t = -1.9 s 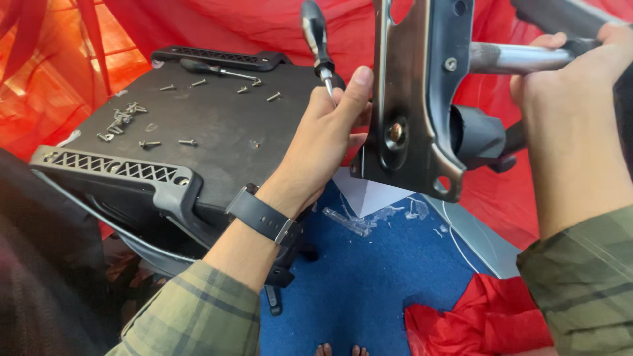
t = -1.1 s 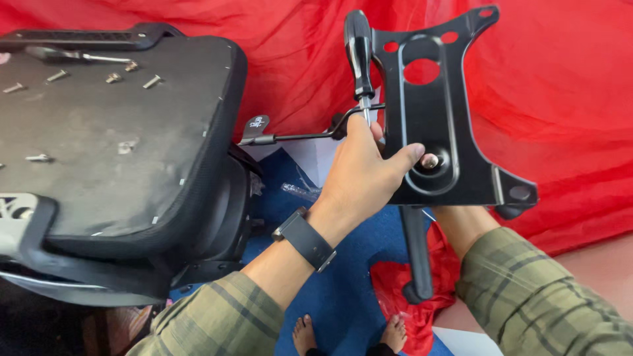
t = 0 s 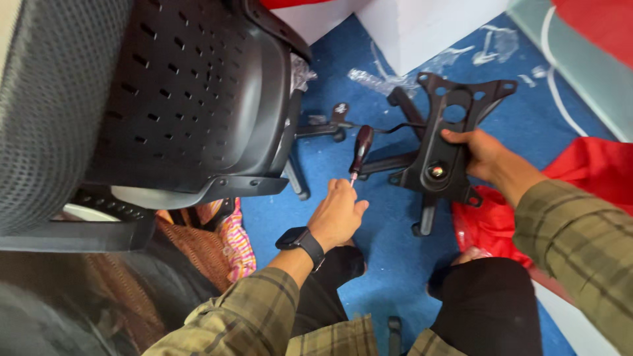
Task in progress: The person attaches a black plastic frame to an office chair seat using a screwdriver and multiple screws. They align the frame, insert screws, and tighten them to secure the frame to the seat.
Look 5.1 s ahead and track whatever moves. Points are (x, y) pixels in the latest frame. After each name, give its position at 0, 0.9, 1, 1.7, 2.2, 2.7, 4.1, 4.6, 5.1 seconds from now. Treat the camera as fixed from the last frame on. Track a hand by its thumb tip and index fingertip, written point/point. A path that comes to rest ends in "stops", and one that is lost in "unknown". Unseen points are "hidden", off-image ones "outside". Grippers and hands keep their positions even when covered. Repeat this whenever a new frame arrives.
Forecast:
large black-handled screwdriver: (357, 163) (378, 137) (388, 131) hidden outside outside outside outside outside
black chair base with metal mounting plate: (440, 158) (437, 192) stops
silver screw with washer: outside outside outside outside outside outside outside outside (4, 243)
left hand: (365, 202)/(350, 192) (361, 189)/(360, 175) (365, 185)/(367, 170) (284, 217)/(272, 192) (80, 221)/(87, 210) outside outside/(46, 216) outside/(71, 256) outside
right hand: (444, 132)/(439, 133) (426, 132)/(426, 136) (416, 122)/(403, 125) unknown

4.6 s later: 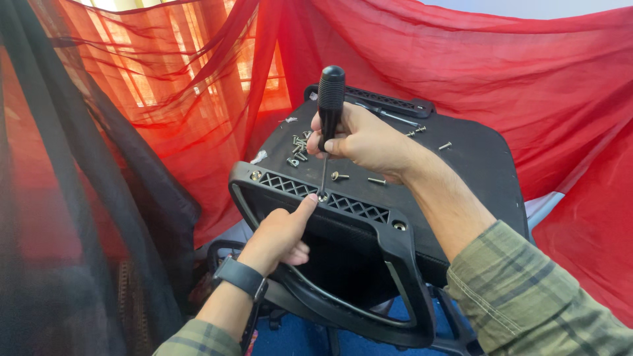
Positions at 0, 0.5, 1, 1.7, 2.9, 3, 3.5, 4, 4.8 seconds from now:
left hand: (314, 198)/(305, 232) (328, 184)/(336, 168) (325, 181)/(332, 178) (329, 184)/(330, 179) (333, 188)/(327, 173) (333, 186)/(327, 172) (333, 186)/(336, 178) (330, 187)/(334, 180) (336, 189)/(326, 183)
right hand: (326, 147)/(314, 130) (324, 158)/(319, 138) (313, 145)/(317, 136) (315, 147)/(317, 137) (325, 152)/(313, 138) (321, 148)/(317, 133) (318, 150)/(313, 129) (318, 150)/(321, 141) (324, 146)/(314, 124)

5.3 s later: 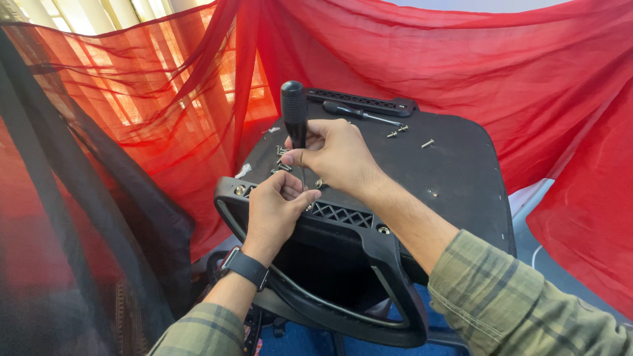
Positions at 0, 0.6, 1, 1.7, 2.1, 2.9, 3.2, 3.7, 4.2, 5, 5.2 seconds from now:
large black-handled screwdriver: (298, 140) (300, 140) (306, 138) (304, 137) (293, 143) (304, 136) (299, 138) (315, 136) (300, 132) (268, 158) (289, 150)
left hand: (319, 194)/(301, 193) (311, 193)/(314, 185) (312, 194)/(312, 184) (316, 189)/(307, 187) (318, 189)/(311, 183) (319, 189)/(307, 183) (320, 189)/(310, 179) (316, 186)/(308, 177) (311, 179)/(318, 169) (319, 185)/(305, 179) (321, 181)/(314, 174)
right hand: (288, 158)/(292, 147) (291, 155)/(294, 143) (296, 154)/(289, 133) (287, 159)/(293, 141) (295, 157)/(280, 147) (302, 153)/(293, 128) (295, 158)/(289, 136) (289, 152)/(294, 132) (292, 146)/(291, 128) (276, 171)/(287, 151) (273, 179)/(285, 157)

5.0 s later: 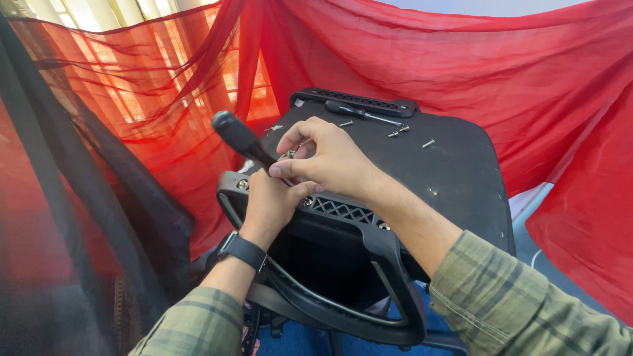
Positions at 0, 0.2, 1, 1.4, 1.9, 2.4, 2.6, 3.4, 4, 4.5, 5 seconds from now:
large black-handled screwdriver: (265, 160) (286, 152) (299, 135) (300, 134) (293, 134) (292, 135) (299, 135) (288, 145) (293, 139) stops
silver screw with washer: (308, 202) (311, 202) (308, 204) (303, 203) (304, 202) (302, 202) (303, 202) (303, 204) (295, 207) stops
left hand: (317, 187)/(302, 181) (318, 183)/(311, 176) (317, 184)/(308, 180) (309, 181)/(305, 171) (308, 177)/(308, 170) (310, 178)/(311, 169) (310, 181)/(307, 175) (303, 186)/(303, 176) (307, 187)/(295, 183) (297, 183)/(299, 177) (297, 184)/(302, 172)
right hand: (272, 173)/(284, 153) (270, 181)/(282, 159) (288, 145)/(287, 125) (283, 152)/(285, 141) (286, 149)/(284, 132) (298, 152)/(284, 125) (282, 155)/(288, 145) (274, 159)/(277, 146) (280, 157)/(287, 139) (275, 152)/(280, 141) (286, 157)/(279, 128)

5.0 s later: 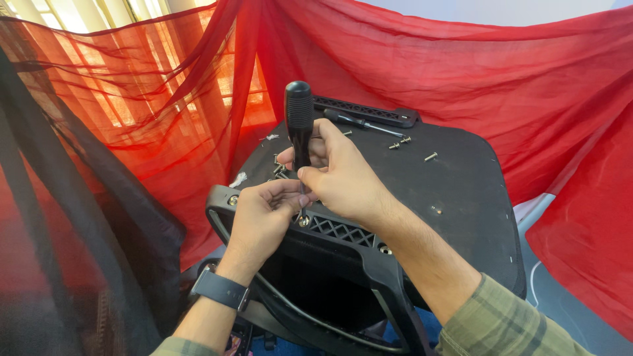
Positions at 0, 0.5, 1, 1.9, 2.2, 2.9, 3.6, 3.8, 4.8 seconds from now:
left hand: (308, 197)/(312, 185) (311, 199)/(311, 184) (315, 200)/(308, 191) (320, 204)/(307, 196) (319, 202)/(308, 197) (321, 195)/(318, 188) (314, 193)/(313, 185) (311, 193)/(315, 182) (314, 197)/(304, 190)
right hand: (299, 170)/(291, 139) (292, 168)/(299, 142) (284, 168)/(291, 155) (304, 154)/(305, 139) (295, 163)/(301, 148) (299, 161)/(294, 138) (304, 154)/(292, 134) (292, 155)/(286, 138) (282, 159)/(284, 144)

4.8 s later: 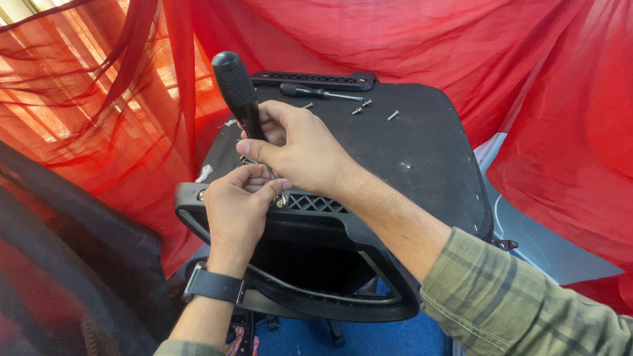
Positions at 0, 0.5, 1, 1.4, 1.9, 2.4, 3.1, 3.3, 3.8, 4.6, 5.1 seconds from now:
large black-handled screwdriver: (253, 127) (254, 130) (252, 129) (257, 129) (250, 133) (257, 129) (262, 131) (259, 125) (259, 117) (267, 123) (306, 75)
left hand: (286, 182)/(274, 176) (284, 189)/(284, 179) (287, 188)/(282, 183) (290, 189)/(281, 185) (283, 185)/(282, 174) (288, 189)/(282, 181) (285, 189)/(288, 178) (284, 188)/(285, 179) (277, 195)/(282, 176) (286, 206)/(274, 196) (285, 186)/(265, 188)
right hand: (241, 146)/(241, 129) (252, 144)/(241, 123) (257, 146)/(248, 133) (244, 151)/(253, 135) (249, 147)/(238, 127) (257, 148)/(248, 126) (258, 159)/(242, 124) (258, 153)/(243, 122) (255, 135)/(240, 104) (243, 146)/(249, 126) (298, 89)/(295, 41)

